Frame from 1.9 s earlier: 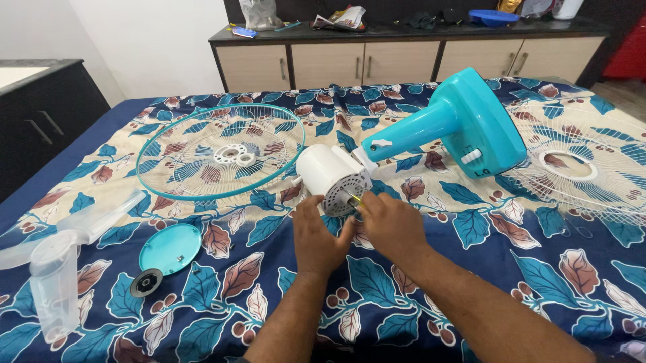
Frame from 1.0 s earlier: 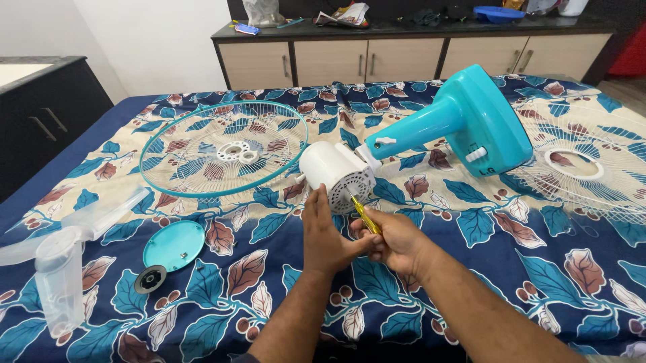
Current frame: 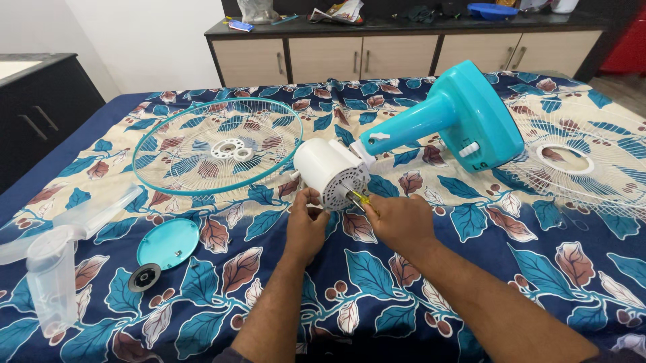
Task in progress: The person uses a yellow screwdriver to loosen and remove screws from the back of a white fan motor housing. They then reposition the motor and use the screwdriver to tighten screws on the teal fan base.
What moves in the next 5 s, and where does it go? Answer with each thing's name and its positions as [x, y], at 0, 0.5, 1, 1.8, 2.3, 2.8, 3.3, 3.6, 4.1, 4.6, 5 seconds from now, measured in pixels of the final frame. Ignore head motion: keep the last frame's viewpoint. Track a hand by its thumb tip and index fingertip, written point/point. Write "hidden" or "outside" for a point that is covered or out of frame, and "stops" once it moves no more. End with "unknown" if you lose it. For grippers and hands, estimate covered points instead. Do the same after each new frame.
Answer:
left hand: [331, 212]/[320, 197] [330, 215]/[321, 197] [329, 219]/[321, 198] [379, 228]/[362, 199] [358, 212]/[326, 193] [324, 205]/[317, 196] [346, 202]/[354, 213] [352, 189]/[355, 199] [343, 190]/[342, 199] [328, 198]/[316, 195] [327, 198]/[316, 192]
right hand: [363, 206]/[371, 205] [374, 193]/[374, 210] [364, 198]/[376, 202] [366, 201]/[368, 200] [371, 197]/[363, 209] [365, 199]/[369, 200] [360, 212]/[359, 200] [357, 215]/[359, 200] [374, 202]/[360, 210] [371, 202]/[360, 208] [363, 202]/[364, 194]

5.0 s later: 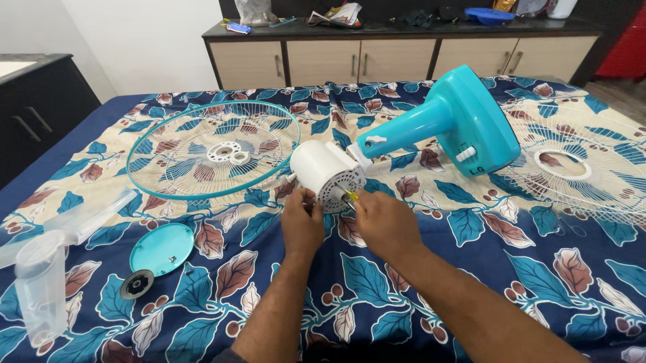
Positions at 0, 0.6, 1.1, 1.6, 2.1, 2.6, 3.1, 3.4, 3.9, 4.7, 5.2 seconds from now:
yellow screwdriver: [352, 197] [360, 207] [352, 203] [356, 200] [359, 212] [358, 204] [352, 201] [350, 200] [347, 199] [354, 211] [353, 204]
left hand: [322, 201]/[311, 196] [347, 192]/[352, 205] [321, 200]/[308, 192] [318, 203]/[310, 197] [350, 195]/[354, 205] [324, 199]/[310, 186] [320, 202]/[312, 192] [320, 201]/[312, 193] [336, 200]/[338, 210] [345, 192]/[351, 199] [342, 192]/[351, 191]
right hand: [358, 205]/[359, 197] [356, 211]/[365, 201] [362, 206]/[358, 211] [358, 206]/[365, 204] [353, 215]/[362, 208] [364, 198]/[354, 212] [354, 210]/[363, 210] [354, 211]/[361, 211] [357, 216]/[349, 206] [372, 203]/[361, 214] [361, 212]/[360, 209]

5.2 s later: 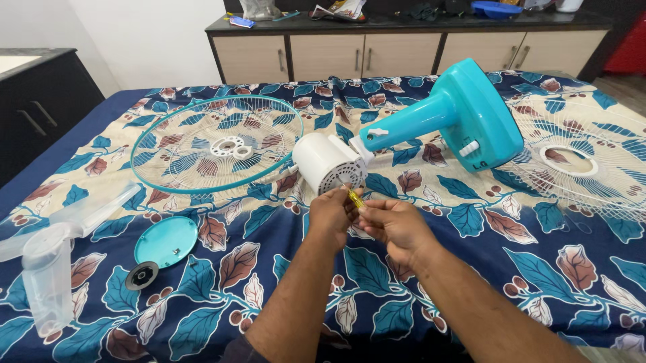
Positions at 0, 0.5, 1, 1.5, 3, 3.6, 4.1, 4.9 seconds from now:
yellow screwdriver: [355, 200] [362, 203] [365, 194] [360, 195] [352, 187] [358, 190] [366, 190] [372, 200]
left hand: [344, 187]/[354, 186] [346, 185]/[343, 191] [327, 195]/[317, 188] stops
right hand: [364, 208]/[362, 205] [372, 196]/[366, 204] [371, 190]/[370, 199] [362, 200]/[365, 194] [365, 198]/[361, 196] [360, 198]/[366, 194] [360, 195]/[378, 183] [389, 211]/[377, 200]

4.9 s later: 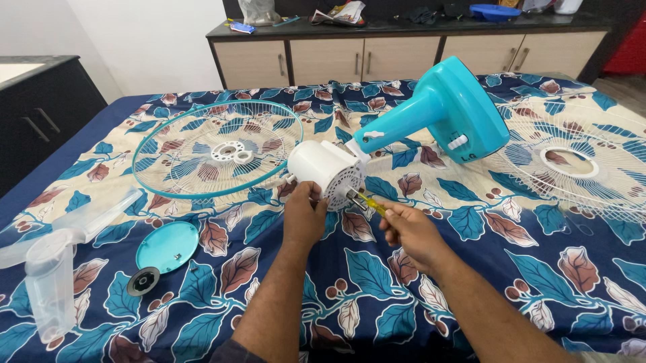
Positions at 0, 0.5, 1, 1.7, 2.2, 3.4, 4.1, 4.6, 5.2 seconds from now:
yellow screwdriver: [371, 204] [370, 203] [368, 201] [363, 197] [357, 193] stops
right hand: [388, 214]/[377, 203] [380, 210]/[373, 199] [379, 209]/[373, 198] [370, 192]/[374, 208] [362, 188]/[375, 189] [359, 202]/[373, 201] [358, 202]/[371, 203] [359, 189]/[366, 207] [361, 186]/[360, 206]

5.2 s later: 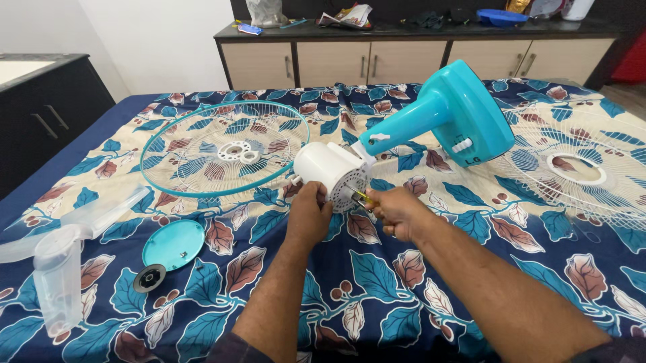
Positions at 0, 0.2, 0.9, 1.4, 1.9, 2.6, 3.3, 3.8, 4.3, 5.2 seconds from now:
yellow screwdriver: [363, 197] [363, 198] [364, 197] [357, 194] [360, 190] [363, 191] [365, 191] [359, 194] [364, 182] [359, 178]
right hand: [368, 187]/[367, 207] [367, 192]/[373, 210] [365, 186]/[370, 206] [360, 197]/[370, 205] [362, 196]/[374, 195] [367, 197]/[379, 199] [368, 199]/[378, 196] [363, 190]/[367, 203] [365, 186]/[370, 178] [372, 179]/[365, 171]

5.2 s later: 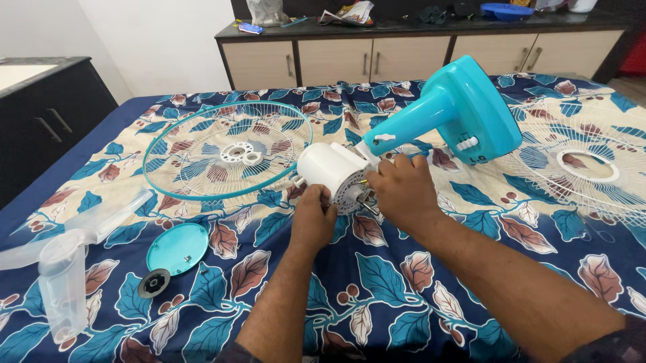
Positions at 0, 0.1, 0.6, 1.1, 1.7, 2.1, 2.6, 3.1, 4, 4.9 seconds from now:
left hand: [336, 207]/[327, 197] [336, 207]/[327, 197] [335, 207]/[327, 197] [335, 206]/[326, 196] [336, 207]/[328, 198] [336, 206]/[327, 196] [337, 206]/[327, 197] [338, 208]/[328, 199] [349, 198]/[355, 194] [336, 206]/[321, 202]
right hand: [377, 183]/[370, 174] [375, 182]/[370, 179] [369, 170]/[368, 171] [375, 180]/[368, 174] [361, 175]/[366, 177] [365, 166]/[365, 172] [377, 181]/[379, 177] [374, 181]/[373, 175] [372, 172]/[366, 174] [367, 168]/[368, 172]

